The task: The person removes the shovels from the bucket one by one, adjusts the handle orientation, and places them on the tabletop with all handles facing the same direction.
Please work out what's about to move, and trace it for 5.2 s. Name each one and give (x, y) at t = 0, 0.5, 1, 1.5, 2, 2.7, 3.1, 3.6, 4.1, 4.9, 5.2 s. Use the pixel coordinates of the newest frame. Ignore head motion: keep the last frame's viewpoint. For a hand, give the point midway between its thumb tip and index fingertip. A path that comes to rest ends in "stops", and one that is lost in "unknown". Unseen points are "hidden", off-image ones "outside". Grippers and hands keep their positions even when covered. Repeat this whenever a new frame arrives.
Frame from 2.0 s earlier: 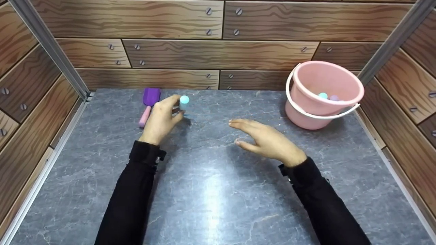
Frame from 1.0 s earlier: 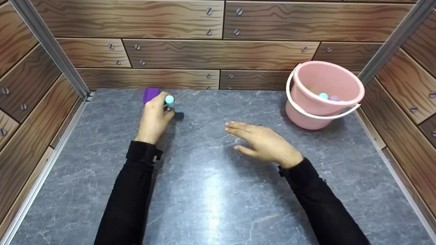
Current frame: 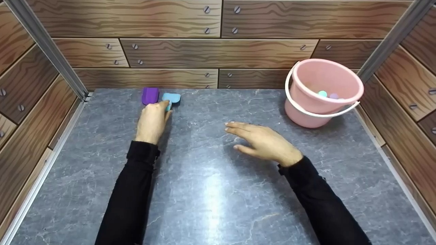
left hand: (179, 113) (177, 122) (177, 123) (186, 111) (198, 105) (216, 109) (224, 113) (233, 118) (243, 126) (251, 135) (251, 135)
right hand: (236, 141) (238, 139) (238, 138) (243, 133) (249, 124) (273, 108) (286, 101) (302, 91) (307, 96) (313, 95) (312, 95)

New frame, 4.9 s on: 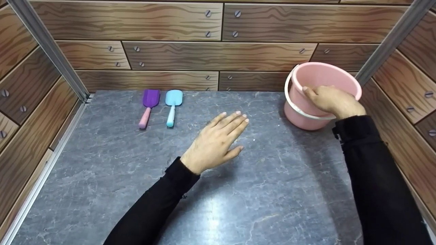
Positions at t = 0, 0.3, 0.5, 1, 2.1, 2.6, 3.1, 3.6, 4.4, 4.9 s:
light blue toy shovel: hidden hidden hidden (315, 89) (314, 85) (312, 82) (314, 79) (316, 74) (308, 68) (299, 73)
right hand: (312, 98) (311, 98) (310, 100) (310, 100) (314, 91) (316, 85) (320, 81) (324, 75) (316, 73) (309, 73)

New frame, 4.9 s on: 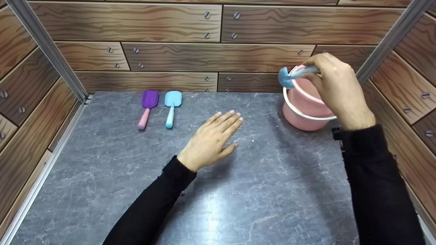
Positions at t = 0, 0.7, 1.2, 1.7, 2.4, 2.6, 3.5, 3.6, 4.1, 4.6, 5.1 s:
light blue toy shovel: (297, 74) (281, 90) (270, 96) (262, 100) (252, 108) (251, 110) (238, 124) (237, 126) (235, 128) (233, 127) (229, 121)
right hand: (307, 75) (292, 86) (283, 94) (277, 98) (268, 110) (267, 113) (256, 131) (254, 133) (253, 136) (250, 136) (247, 129)

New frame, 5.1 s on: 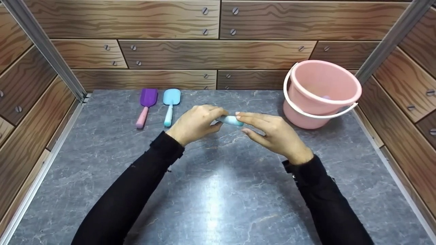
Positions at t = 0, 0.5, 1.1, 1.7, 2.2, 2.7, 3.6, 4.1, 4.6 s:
light blue toy shovel: (228, 120) (221, 111) (205, 101) (198, 98) (197, 100) (194, 102) (197, 112) (196, 111) (193, 103)
left hand: (231, 123) (223, 115) (211, 107) (204, 104) (206, 104) (203, 107) (206, 117) (205, 126) (202, 124)
right hand: (245, 128) (243, 130) (240, 136) (239, 137) (238, 137) (236, 134) (240, 138) unknown

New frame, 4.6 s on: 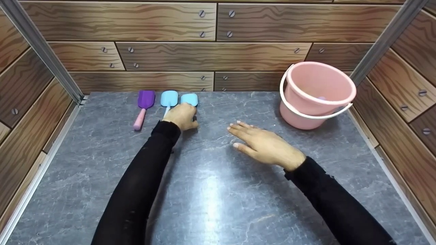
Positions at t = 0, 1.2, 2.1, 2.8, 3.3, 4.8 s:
left hand: (200, 126) (207, 109) (222, 112) (239, 124) (248, 131) (255, 139)

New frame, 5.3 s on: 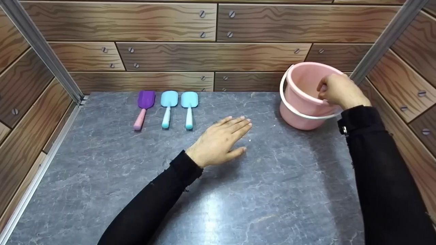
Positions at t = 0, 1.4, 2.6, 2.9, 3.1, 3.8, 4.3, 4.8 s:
purple toy shovel with pink handle: hidden (327, 84) (325, 71) (322, 68) (319, 67) (301, 66) (288, 72) (276, 79)
left hand: (255, 139) (251, 138) (250, 135) (250, 135) (249, 134) (249, 126) (249, 121) (251, 114)
right hand: (326, 99) (336, 77) (332, 68) (328, 67) (325, 68) (311, 72) (297, 81) (289, 89)

